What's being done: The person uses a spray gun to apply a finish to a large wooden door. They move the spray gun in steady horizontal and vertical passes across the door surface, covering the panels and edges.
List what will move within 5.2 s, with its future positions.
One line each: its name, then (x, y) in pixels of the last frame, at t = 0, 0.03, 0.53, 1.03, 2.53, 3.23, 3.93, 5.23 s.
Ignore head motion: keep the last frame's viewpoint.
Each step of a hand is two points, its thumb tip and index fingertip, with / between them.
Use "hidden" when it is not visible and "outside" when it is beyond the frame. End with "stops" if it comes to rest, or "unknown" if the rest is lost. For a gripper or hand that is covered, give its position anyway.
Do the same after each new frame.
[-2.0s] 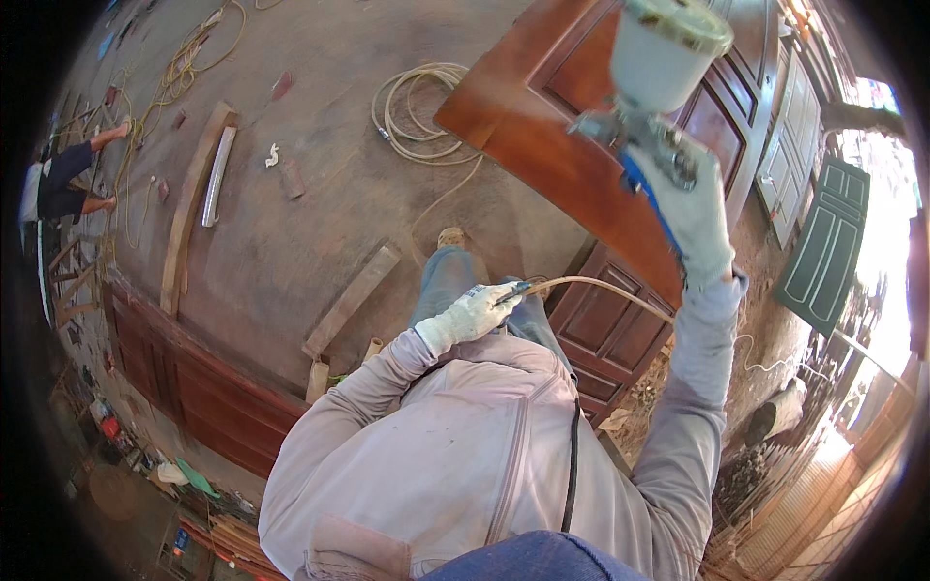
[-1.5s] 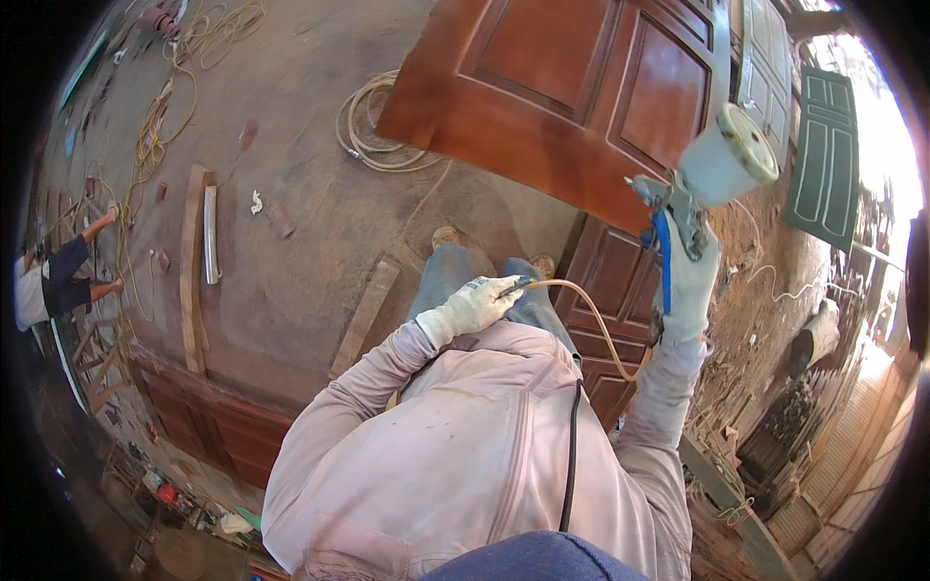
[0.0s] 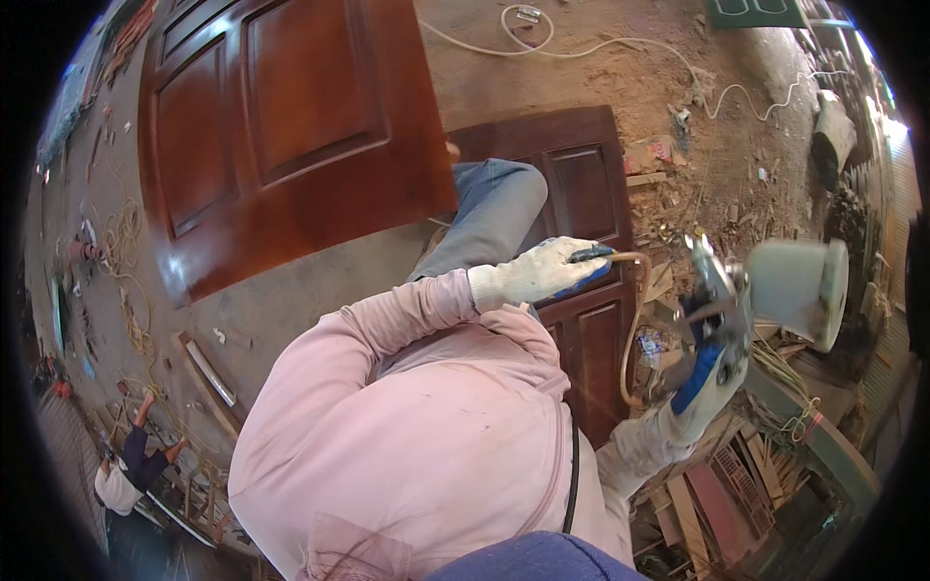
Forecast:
spray gun with white paint cup: (738, 298) (741, 308) (803, 185) outside outside outside outside hidden
long beige air hose: (641, 298) (644, 300) (695, 159) outside outside outside outside outside
left hand: (603, 269)/(603, 270) (613, 266)/(613, 268) (670, 131)/(664, 141) outside outside outside outside outside
right hand: (712, 335)/(731, 324) (717, 344)/(735, 335) (765, 168)/(780, 167) outside outside outside outside unknown

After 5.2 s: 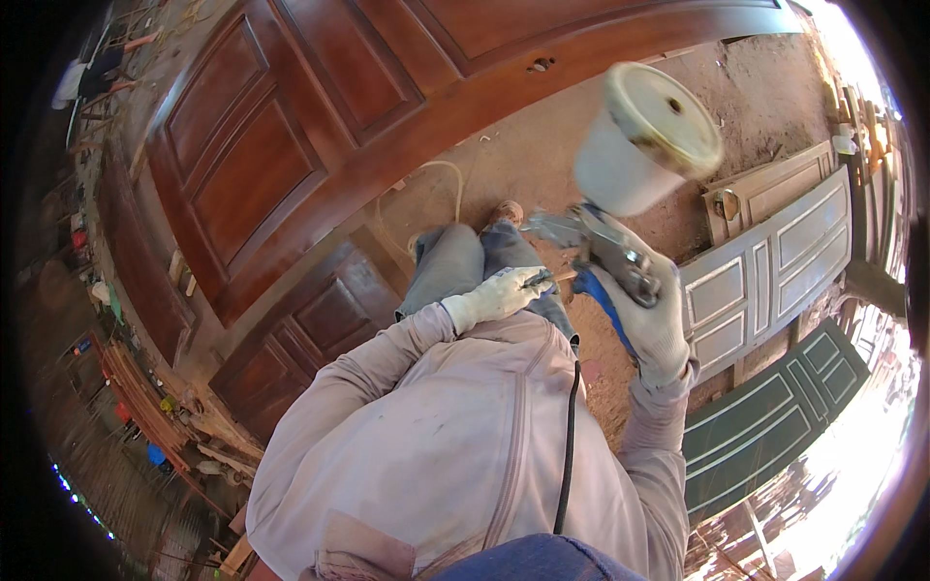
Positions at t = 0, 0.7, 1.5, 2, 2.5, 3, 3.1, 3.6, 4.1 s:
spray gun with white paint cup: (607, 218) (617, 138) (756, 163) (734, 121) (761, 142) (830, 130) (809, 133) (825, 85) (828, 114)
long beige air hose: (567, 275) (596, 230) (684, 230) (683, 184) (708, 197) (751, 181) (749, 183) (784, 155) (799, 160)
left hand: (538, 292)/(541, 273) (572, 255)/(571, 247) (627, 229)/(615, 223) (637, 207)/(632, 211) (636, 199)/(631, 205) (665, 179)/(659, 181) (675, 175)/(669, 178) (720, 168)/(708, 164) (752, 163)/(742, 169)
right hand: (591, 268)/(590, 222) (604, 178)/(600, 140) (742, 191)/(747, 166) (728, 149)/(725, 118) (753, 175)/(750, 142) (820, 136)/(826, 124) (801, 153)/(804, 137) (818, 92)/(818, 84) (825, 126)/(822, 112)

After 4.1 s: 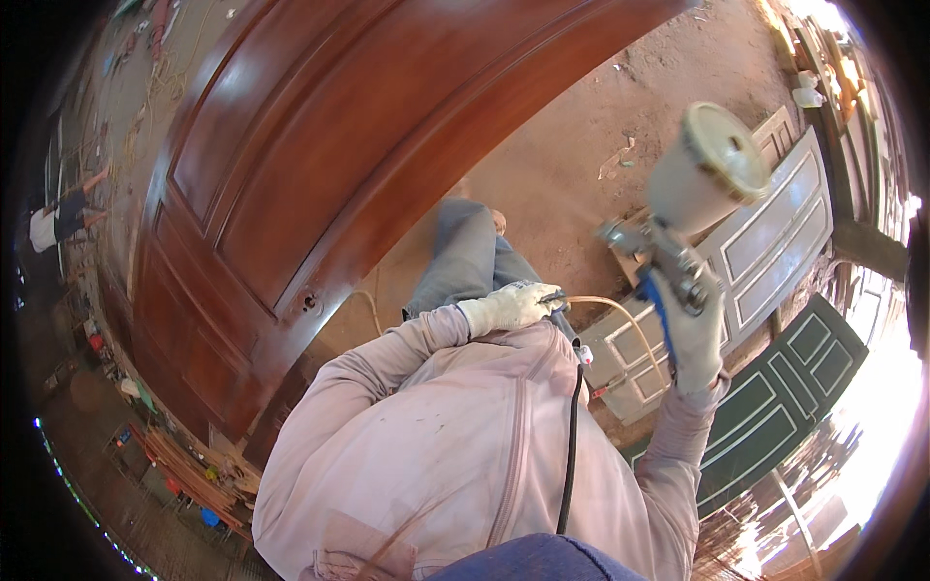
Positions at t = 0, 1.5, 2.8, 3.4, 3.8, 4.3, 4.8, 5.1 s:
spray gun with white paint cup: (668, 238) (802, 47) (780, 15) outside (499, 77) (245, 314) (198, 311) (219, 338)
long beige air hose: (618, 306) (726, 144) (719, 125) (659, 108) (547, 166) (403, 291) (311, 291) (299, 305)
left hand: (560, 306)/(559, 304) (643, 168)/(630, 168) (657, 145)/(652, 146) (619, 141)/(621, 144) (534, 204)/(539, 199) (447, 312)/(458, 298) (386, 316)/(397, 303) (366, 324)/(381, 311)
right hand: (651, 272)/(656, 236) (792, 47)/(788, 43) (780, 24)/(772, 17) outside (543, 103)/(500, 83) (275, 325)/(257, 314) (221, 320)/(206, 317) (237, 349)/(228, 342)

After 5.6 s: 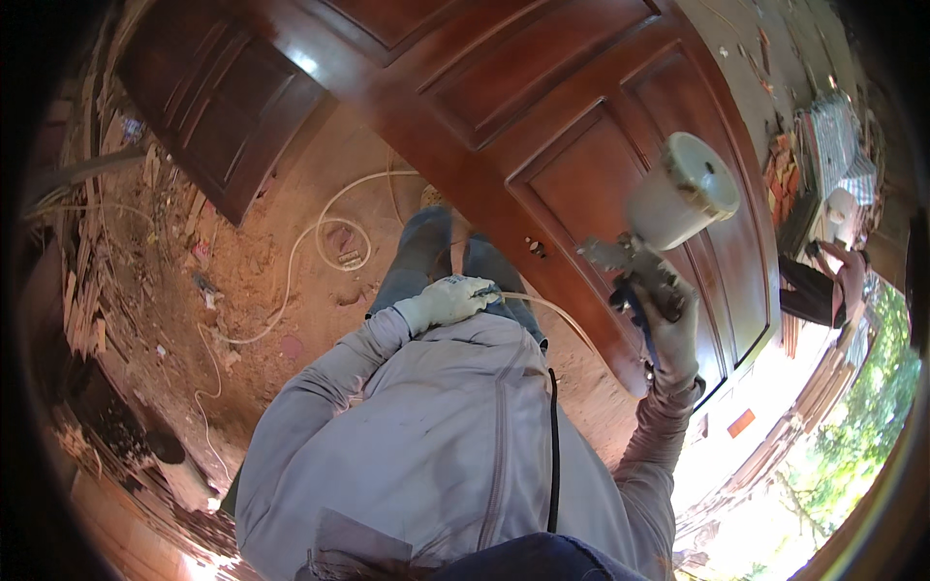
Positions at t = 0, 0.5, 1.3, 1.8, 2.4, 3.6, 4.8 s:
spray gun with white paint cup: (650, 254) (673, 236) (713, 115) (702, 102) (703, 12) (751, 148) outside
long beige air hose: (564, 314) (575, 310) (619, 282) (617, 266) (636, 230) (579, 270) (436, 28)
left hand: (494, 301)/(495, 294) (498, 297)/(501, 291) (489, 280)/(489, 268) (487, 273)/(490, 266) (480, 267)/(483, 265) (433, 255)/(432, 242) (284, 136)/(301, 143)
right hand: (632, 286)/(632, 250) (654, 265)/(659, 227) (698, 122)/(700, 110) (695, 120)/(689, 108) (695, 12)/(685, 4) (744, 144)/(738, 132) outside

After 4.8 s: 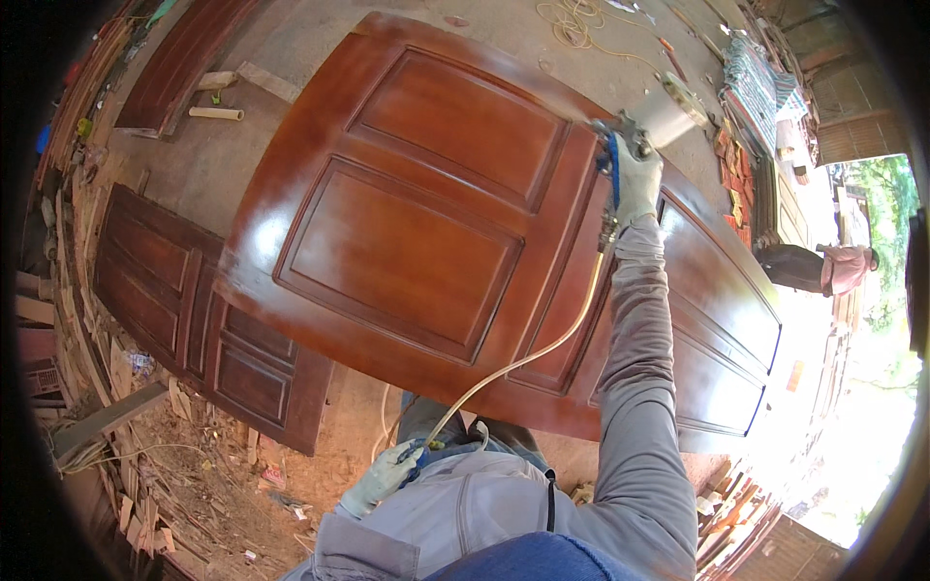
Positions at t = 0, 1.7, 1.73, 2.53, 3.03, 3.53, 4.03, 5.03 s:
spray gun with white paint cup: (634, 137) outside outside (693, 169) (653, 164) (725, 243) (748, 284) (774, 313)
long beige air hose: (530, 357) (436, 281) (429, 277) (551, 369) (532, 367) (590, 394) (662, 411) (698, 415)
left hand: (419, 456)/(429, 450) (393, 437)/(403, 434) (392, 436)/(402, 434) (410, 434)/(417, 428) (407, 437)/(414, 431) (439, 445)/(444, 436) (542, 457)/(539, 446) (608, 454)/(604, 450)
right hand: (615, 134)/(614, 130) (413, 7)/(419, 7) (412, 3)/(417, 3) (670, 156)/(673, 155) (632, 154)/(633, 153) (714, 236)/(712, 232) (742, 285)/(739, 278) (767, 305)/(766, 303)

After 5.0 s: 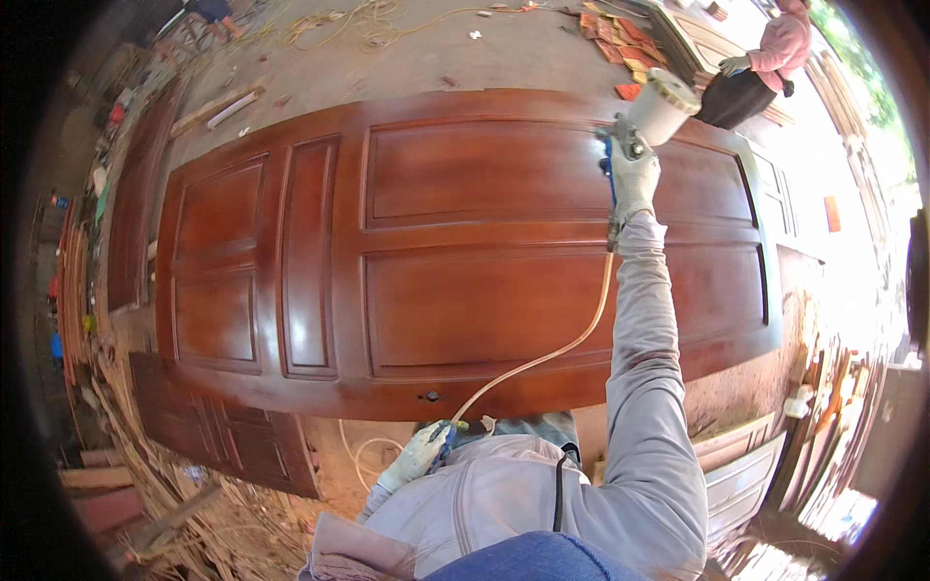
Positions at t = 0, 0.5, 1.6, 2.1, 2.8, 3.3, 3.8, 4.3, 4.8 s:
spray gun with white paint cup: (632, 137) (598, 81) (729, 153) (702, 124) (737, 170) (783, 195) (746, 174) (720, 225) (729, 303)
long beige air hose: (559, 352) (603, 314) (698, 333) (692, 304) (722, 323) (731, 323) (716, 332) (675, 376) (670, 417)
left hand: (448, 436)/(458, 431) (531, 432)/(530, 427) (605, 420)/(602, 415) (615, 409)/(611, 405) (643, 396)/(646, 394) (636, 402)/(636, 395) (640, 409)/(640, 402) (592, 429)/(588, 420) (586, 436)/(579, 426)
right hand: (604, 135)/(612, 133) (581, 84)/(583, 89) (713, 152)/(715, 146) (690, 122)/(690, 116) (733, 174)/(729, 171) (772, 190)/(776, 191) (738, 177)/(734, 172) (720, 235)/(712, 226) (722, 317)/(719, 301)

